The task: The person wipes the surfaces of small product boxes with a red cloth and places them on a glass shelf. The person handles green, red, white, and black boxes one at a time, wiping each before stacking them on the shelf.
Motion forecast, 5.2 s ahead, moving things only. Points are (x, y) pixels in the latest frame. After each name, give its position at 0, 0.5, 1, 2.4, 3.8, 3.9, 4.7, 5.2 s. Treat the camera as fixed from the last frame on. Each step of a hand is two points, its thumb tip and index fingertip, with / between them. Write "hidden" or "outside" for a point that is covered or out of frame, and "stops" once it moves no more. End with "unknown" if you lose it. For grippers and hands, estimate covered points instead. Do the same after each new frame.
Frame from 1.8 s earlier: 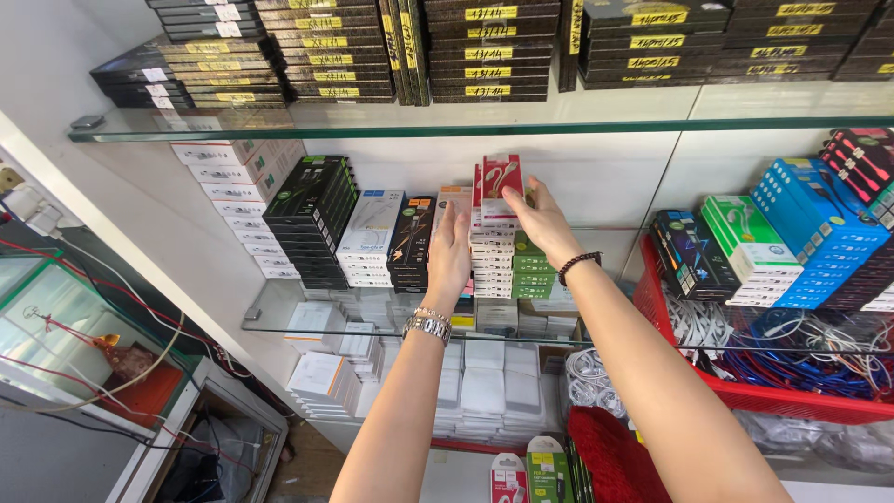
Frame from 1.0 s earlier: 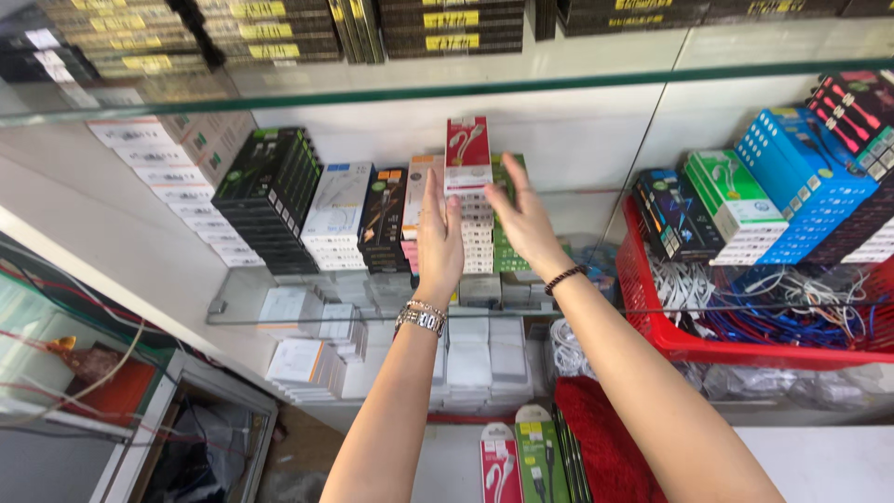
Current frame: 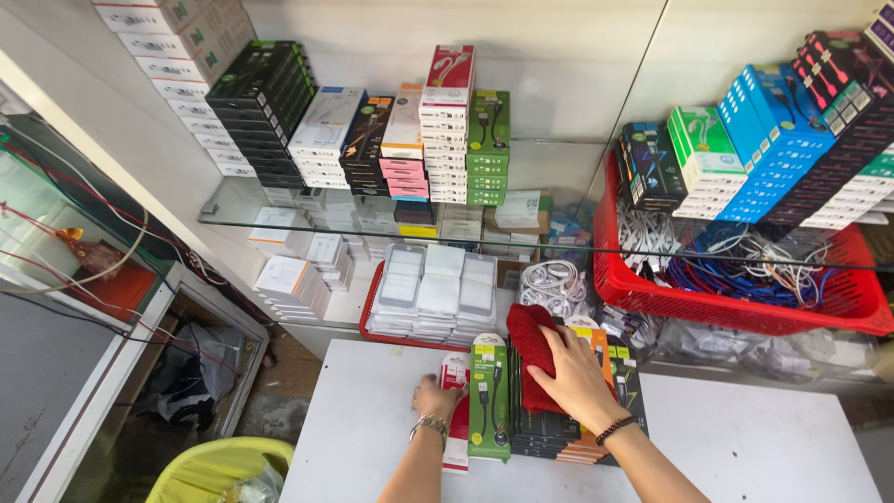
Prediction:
red cloth: (535, 352) (467, 313) (489, 273) (485, 297) (533, 340) (533, 340) (533, 340) (542, 358)
red and white cable box: (455, 408) (454, 268) hidden (425, 301) (456, 60) stops
left hand: (470, 386)/(432, 370) (437, 276)/(467, 277) (488, 311)/(480, 284) (388, 285)/(404, 278) (440, 110)/(424, 81) (443, 119)/(432, 90) (446, 221)/(451, 215) (486, 376)/(471, 369)
right hand: (531, 369)/(545, 325) (454, 341)/(477, 294) (484, 279)/(494, 251) (463, 305)/(475, 281) (463, 121)/(483, 85) (467, 123)/(475, 88) (535, 218)/(535, 198) (543, 375)/(544, 327)

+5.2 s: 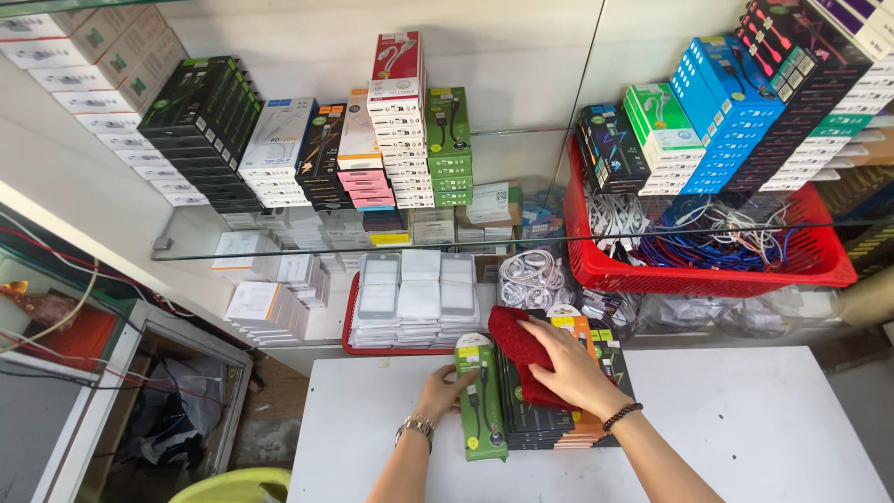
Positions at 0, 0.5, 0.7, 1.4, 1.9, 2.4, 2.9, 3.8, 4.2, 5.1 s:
red cloth: (525, 355) (457, 352) (521, 298) (472, 321) (449, 339) (532, 381) (527, 357) (527, 357) (515, 350) (480, 299)
green cable box: (481, 397) (469, 413) (465, 366) (419, 280) (382, 302) (463, 302) (464, 134) (440, 106) stops
green cable box: hidden (495, 478) (495, 478) (495, 478) (495, 478) (495, 478) (495, 478) (495, 478) (478, 398) (439, 373)
left hand: (476, 373)/(461, 368) (426, 305)/(460, 299) (461, 315)/(469, 318) (430, 277)/(422, 266) (368, 293)/(387, 281) (449, 263)/(431, 254) (422, 185)/(378, 150) (451, 314)/(442, 316) (474, 364)/(453, 372) (467, 319)/(447, 293)
right hand: (530, 367)/(526, 319) (456, 354)/(461, 305) (517, 265)/(531, 242) (459, 314)/(463, 281) (447, 336)/(453, 296) (511, 315)/(509, 294) (484, 158)/(490, 138) (489, 334)/(496, 285) (513, 366)/(520, 325) (480, 276)/(481, 258)

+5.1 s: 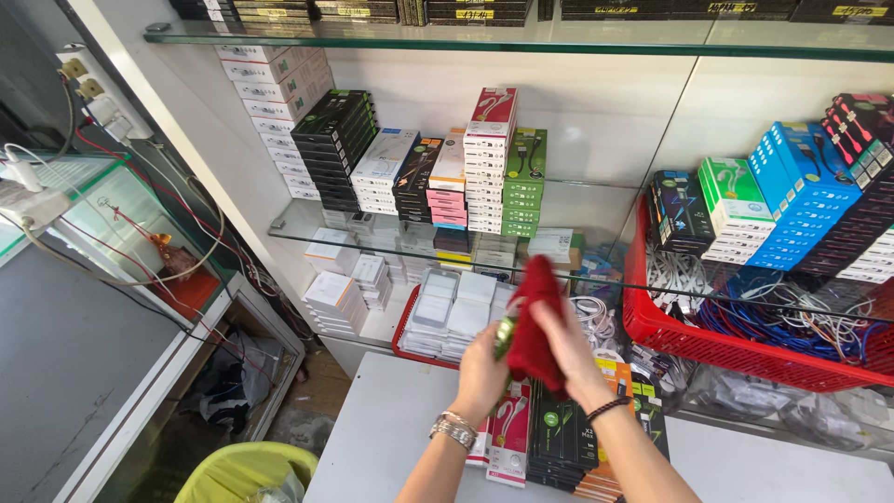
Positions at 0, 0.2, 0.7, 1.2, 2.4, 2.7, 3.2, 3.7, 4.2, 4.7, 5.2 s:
red cloth: (535, 324) (539, 318) (526, 314) (483, 321) (577, 400) (577, 400) (577, 400) (567, 410) (569, 376) (580, 314) (550, 299)
green cable box: (504, 335) (514, 332) (499, 341) (448, 296) (561, 187) (539, 160) (530, 145) stops
red and white cable box: (479, 444) (479, 444) (479, 444) (479, 444) (479, 444) (479, 444) (479, 444) (481, 420) (481, 391) (529, 349) (530, 298)
left hand: (516, 347)/(503, 320) (516, 353)/(515, 328) (501, 308)/(484, 281) (452, 300)/(449, 288) (505, 214)/(477, 184) (488, 190)/(494, 136) (492, 198)/(496, 146) (494, 378)/(464, 379) (506, 370)/(470, 369) (520, 316)/(517, 317) (522, 329)/(528, 302)
right hand: (537, 310)/(540, 295) (528, 309)/(530, 293) (521, 307)/(517, 297) (485, 335)/(500, 298) (574, 218)/(587, 197) (545, 207)/(563, 175) (532, 206)/(556, 162) (541, 412)/(557, 349) (565, 376)/(575, 346) (567, 297)/(578, 283) (553, 288)/(558, 270)

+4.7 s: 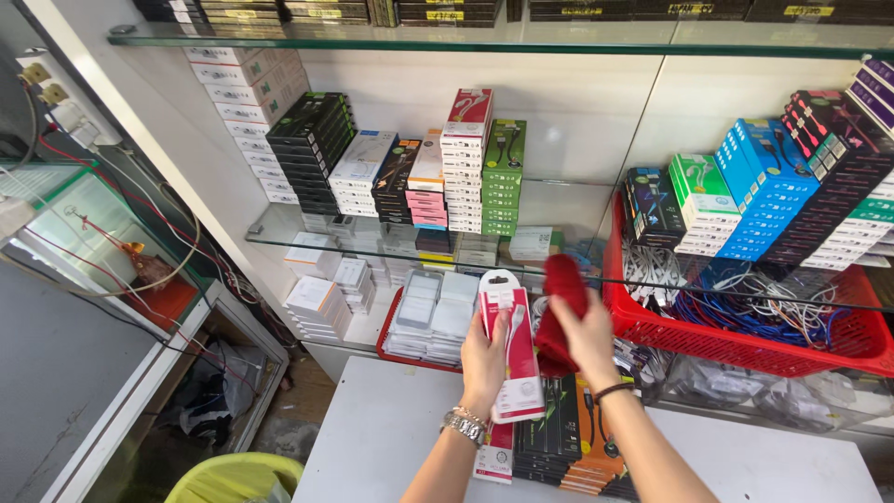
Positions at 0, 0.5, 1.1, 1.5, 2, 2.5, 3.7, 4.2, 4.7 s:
red cloth: (560, 310) (530, 296) (530, 333) (526, 329) (551, 377) (549, 368) stops
red and white cable box: (511, 347) (510, 296) (441, 294) (458, 307) (452, 301) (530, 233) (501, 131) stops
white and orange cable box: (427, 159) (427, 159) (427, 159) (427, 159) (427, 159) (427, 159) (413, 178) (398, 180) (372, 201)
left hand: (502, 314)/(500, 315) (504, 327)/(510, 300) (418, 278)/(418, 267) (433, 285)/(443, 277) (420, 273)/(430, 270) (450, 227)/(444, 224) (431, 257)/(384, 223) (405, 256)/(376, 227) (395, 234)/(396, 216)
right hand: (548, 294)/(558, 280) (533, 285)/(539, 267) (510, 328)/(514, 308) (519, 312)/(521, 299) (533, 379)/(557, 357) (551, 274)/(565, 237) (431, 236)/(429, 218) (418, 245)/(423, 225) (395, 264)/(400, 233)

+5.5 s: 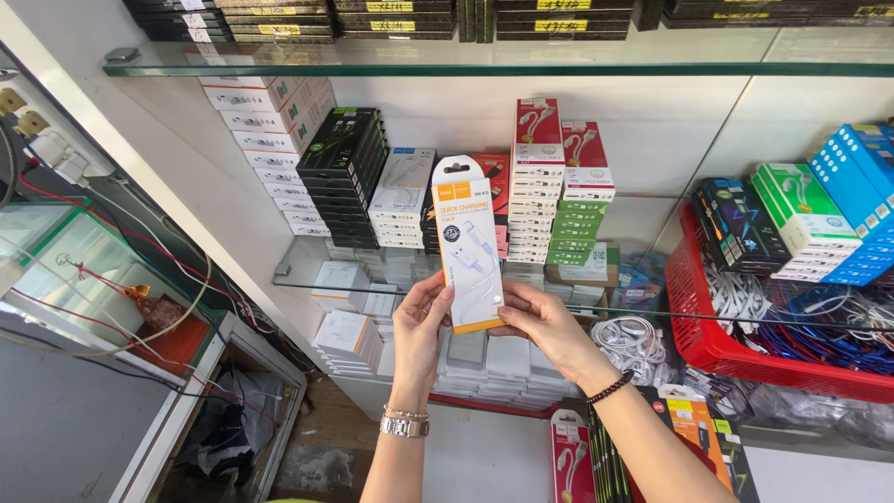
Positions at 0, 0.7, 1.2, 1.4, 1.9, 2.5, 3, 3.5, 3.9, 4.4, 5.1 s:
red cloth: (694, 458) (694, 458) (694, 458) (694, 458) (694, 458) (694, 458) (694, 458) (694, 458) (694, 458) (643, 462) (700, 415)
red and white cable box: (571, 458) (571, 458) (571, 458) (571, 458) (571, 458) (571, 458) (571, 458) (571, 458) (571, 458) (571, 458) (557, 470)
white and orange cable box: (467, 246) (487, 249) (478, 233) (475, 229) (468, 267) (448, 229) (448, 220) (447, 225) stops
black cable box: (429, 207) (429, 207) (429, 207) (429, 207) (454, 181) (443, 179) (442, 179) (454, 184) stops
left hand: (449, 290)/(450, 273) (454, 252)/(448, 218) (458, 238)/(457, 215) (458, 228)/(458, 206) (455, 169)/(452, 158) (447, 196)/(445, 180) (448, 203)/(447, 187) (460, 231)/(459, 209) (450, 249)/(435, 213) (577, 404)/(553, 384) (561, 430)/(532, 447)
right hand: (502, 309)/(489, 285) (521, 318)/(508, 287) (514, 307)/(503, 277) (509, 303)/(499, 273) (504, 315)/(499, 301) (449, 274)/(467, 245) (456, 289)/(466, 252) (457, 300)/(462, 266) (517, 314)/(522, 292) (623, 471)/(617, 397) (687, 387)/(677, 359)

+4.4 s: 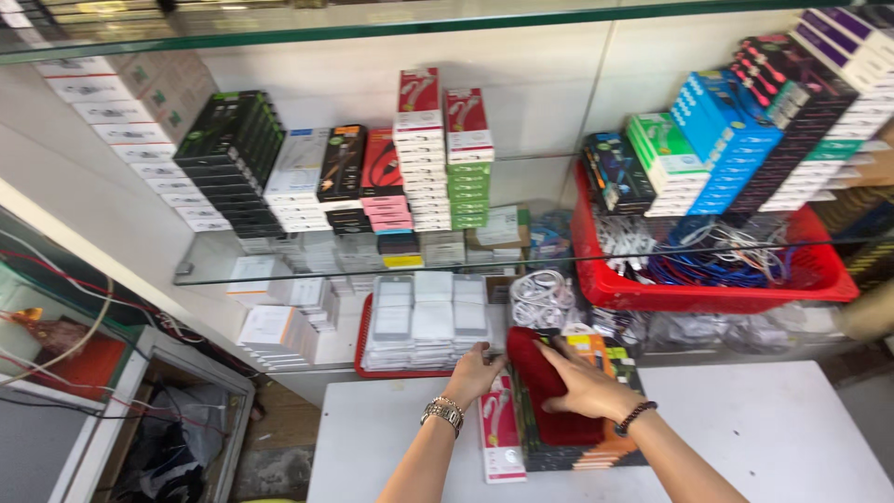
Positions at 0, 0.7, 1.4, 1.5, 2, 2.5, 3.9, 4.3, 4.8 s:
red cloth: (548, 391) (588, 340) (464, 366) (466, 328) (488, 295) (479, 360) (553, 372) stops
red and white cable box: (500, 426) (491, 418) (464, 313) (481, 382) (465, 327) (417, 316) (499, 145) (461, 114) (459, 112)
left hand: (506, 357)/(485, 343) (495, 383)/(473, 405) (424, 333)/(453, 324) (445, 326)/(465, 322) (471, 341)/(456, 341) (408, 297)/(415, 291) (435, 173)/(411, 126) (439, 163)/(435, 124) (430, 208)/(414, 169)
right hand: (545, 407)/(537, 343) (588, 321)/(582, 299) (461, 383)/(463, 331) (462, 339)/(470, 296) (478, 287)/(476, 265) (458, 339)/(459, 314) (508, 186)/(522, 152) (468, 157)/(489, 128) (502, 272)/(507, 248)

